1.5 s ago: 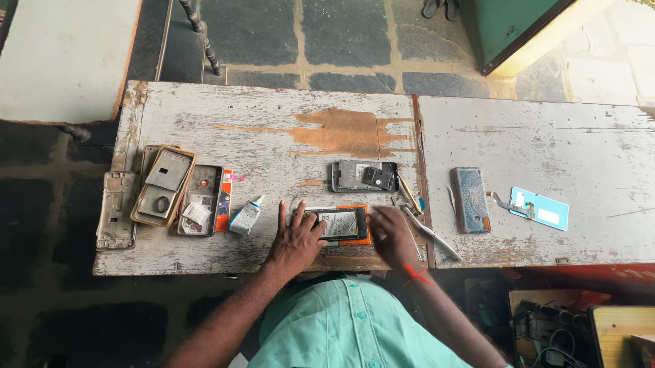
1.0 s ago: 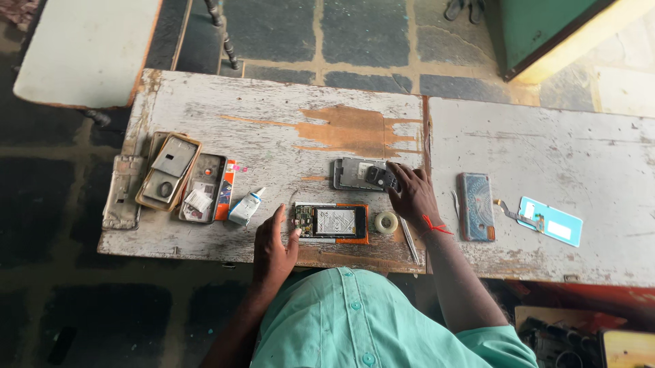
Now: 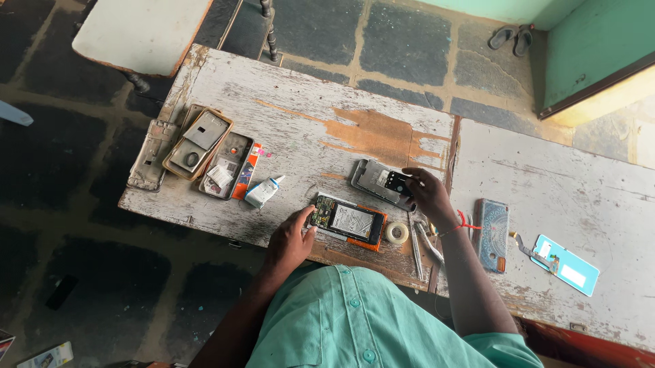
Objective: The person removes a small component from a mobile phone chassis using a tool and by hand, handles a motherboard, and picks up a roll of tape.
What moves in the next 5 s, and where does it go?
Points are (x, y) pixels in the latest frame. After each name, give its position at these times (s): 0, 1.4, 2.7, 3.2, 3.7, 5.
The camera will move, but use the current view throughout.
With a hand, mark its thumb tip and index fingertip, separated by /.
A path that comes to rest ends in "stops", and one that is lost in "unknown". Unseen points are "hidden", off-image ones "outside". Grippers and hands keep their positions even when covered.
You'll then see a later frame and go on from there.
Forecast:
small black plastic motherboard cover: (397, 183) (324, 205) (326, 213) (326, 209) (328, 207) (318, 208)
thin brass screwdriver: (426, 210) (426, 210) (426, 210) (426, 210) (426, 210) (464, 235)
left hand: (315, 228)/(310, 206) (308, 224)/(305, 219) (311, 219)/(322, 207) (312, 225)/(315, 212) (313, 223)/(319, 209) (361, 164)/(369, 154)
right hand: (408, 182)/(404, 172) (319, 204)/(318, 193) (329, 236)/(333, 201) (330, 232)/(324, 214) (330, 230)/(324, 213) (466, 231)/(461, 227)

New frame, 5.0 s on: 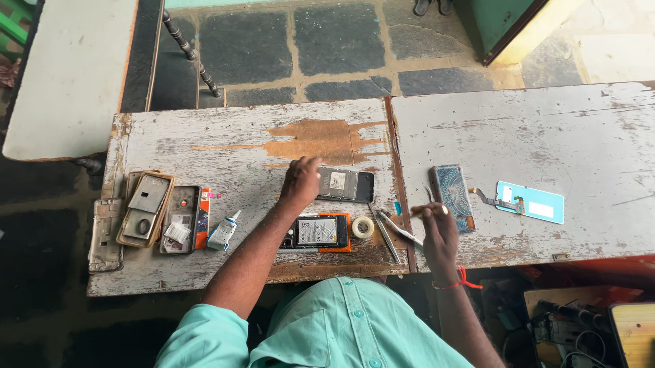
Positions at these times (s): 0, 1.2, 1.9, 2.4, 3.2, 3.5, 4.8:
grey metal shield plate with white label: (337, 183) (344, 182) (314, 222) (313, 229) (322, 230) stops
thin brass screwdriver: (429, 212) (376, 178) hidden hidden hidden hidden (418, 202)
left hand: (315, 173)/(319, 161) (323, 178)/(317, 176) (291, 221)/(284, 205) (298, 247)/(300, 206) (314, 238)/(310, 233) (315, 242)/(322, 222) (355, 190)/(353, 194)
right hand: (425, 211)/(420, 207) (367, 184)/(367, 183) (330, 244)/(325, 217) (331, 248)/(327, 222) (332, 243)/(331, 215) (341, 230)/(340, 203) (421, 203)/(431, 187)

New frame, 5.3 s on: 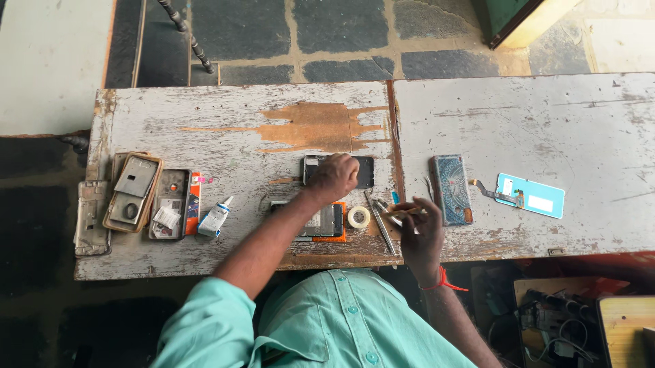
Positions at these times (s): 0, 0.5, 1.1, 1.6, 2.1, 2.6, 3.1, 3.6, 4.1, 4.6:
thin brass screwdriver: (403, 213) (375, 207) (354, 208) (363, 205) (354, 204) (346, 205) (341, 206) (351, 202) (354, 204) (358, 208)
left hand: (352, 171)/(351, 173) (314, 208)/(309, 202) (317, 214)/(309, 207) (302, 200)/(318, 204) (324, 236)/(327, 215) (326, 236)/(327, 211) (327, 238)/(329, 216) (324, 232)/(327, 205) (328, 228)/(328, 203) (330, 213)/(328, 211)
right hand: (401, 217)/(413, 202) (377, 208)/(386, 194) (359, 209)/(368, 198) (370, 205)/(379, 192) (361, 206)/(366, 191) (353, 208)/(355, 192) (346, 209)/(347, 194) (354, 203)/(361, 186) (355, 206)/(361, 190) (360, 211)/(367, 194)

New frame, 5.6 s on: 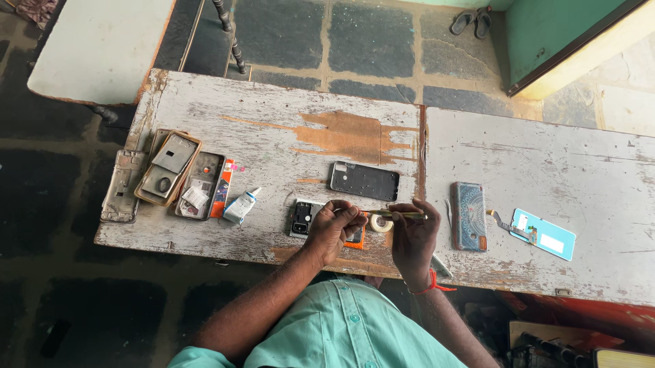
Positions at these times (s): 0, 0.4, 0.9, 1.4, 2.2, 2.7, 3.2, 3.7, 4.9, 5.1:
thin brass screwdriver: (397, 215) (395, 215) (393, 214) (376, 205) (367, 206) (366, 211) (365, 207) (366, 211) (373, 188) (368, 179)
left hand: (353, 210)/(349, 207) (353, 210)/(346, 206) (354, 211)/(347, 209) (361, 234)/(362, 202) (357, 234)/(357, 197) (339, 241)/(345, 222) (338, 238)/(348, 228) (339, 231)/(344, 234) (335, 243)/(341, 229) (335, 241)/(340, 228)
right hand: (395, 216)/(413, 202) (395, 218)/(409, 204) (390, 219)/(405, 203) (375, 206)/(380, 189) (365, 212)/(369, 197) (364, 209)/(365, 196) (363, 206)/(366, 194) (364, 210)/(366, 199) (369, 191)/(367, 192) (371, 183)/(369, 182)

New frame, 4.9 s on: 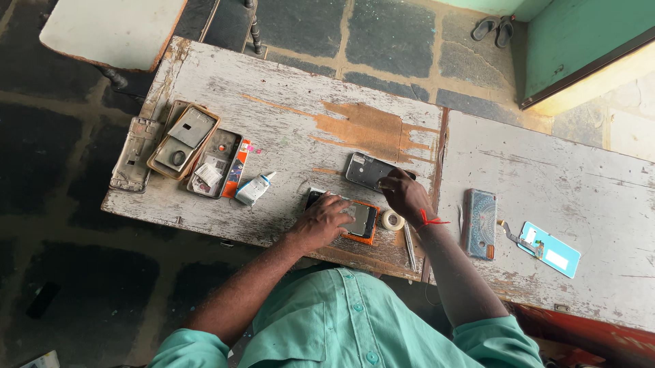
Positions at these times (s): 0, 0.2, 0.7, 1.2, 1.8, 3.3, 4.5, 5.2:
thin brass screwdriver: (387, 184) (384, 174) (382, 203) (383, 203) (382, 207) (380, 206) (393, 210) (403, 213)
left hand: (344, 235)/(351, 221) (344, 232)/(351, 220) (355, 224)/(362, 207) (357, 223)/(364, 208) (357, 226)/(365, 205) (356, 225)/(368, 205) (359, 214)/(365, 205) (343, 236)/(364, 198)
right hand: (383, 186)/(380, 187) (387, 178)/(385, 177) (386, 203)/(393, 188) (385, 205)/(392, 191) (375, 205)/(370, 194) (379, 212)/(377, 195) (398, 213)/(405, 193) (397, 228)/(407, 202)

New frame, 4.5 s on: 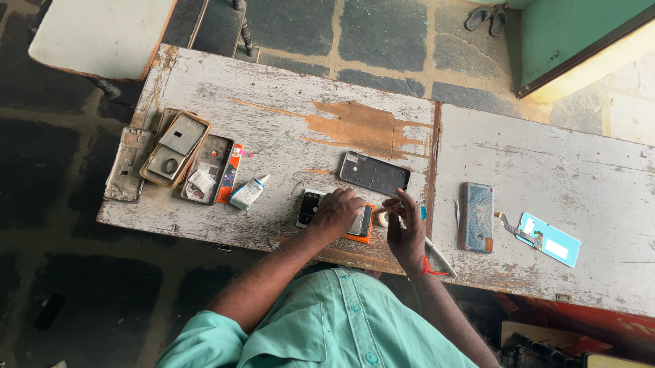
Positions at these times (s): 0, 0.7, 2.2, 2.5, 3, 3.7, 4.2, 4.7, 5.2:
thin brass screwdriver: (387, 209) (398, 211) (427, 183) (412, 184) (406, 181) (381, 180) (401, 189) (418, 206) (410, 202)
left hand: (354, 214)/(361, 205) (340, 236)/(359, 198) (345, 232)/(362, 190) (341, 237)/(359, 194) (342, 237)/(351, 211) (342, 238)/(351, 212) (351, 185)/(350, 187) (352, 185)/(347, 185) (355, 188)/(354, 180)
right hand: (392, 211)/(397, 191) (392, 226)/(401, 200) (430, 186)/(441, 173) (409, 195)/(410, 176) (408, 185)/(414, 174) (383, 183)/(390, 173) (404, 194)/(413, 183) (419, 210)/(432, 201) (414, 209)/(428, 203)

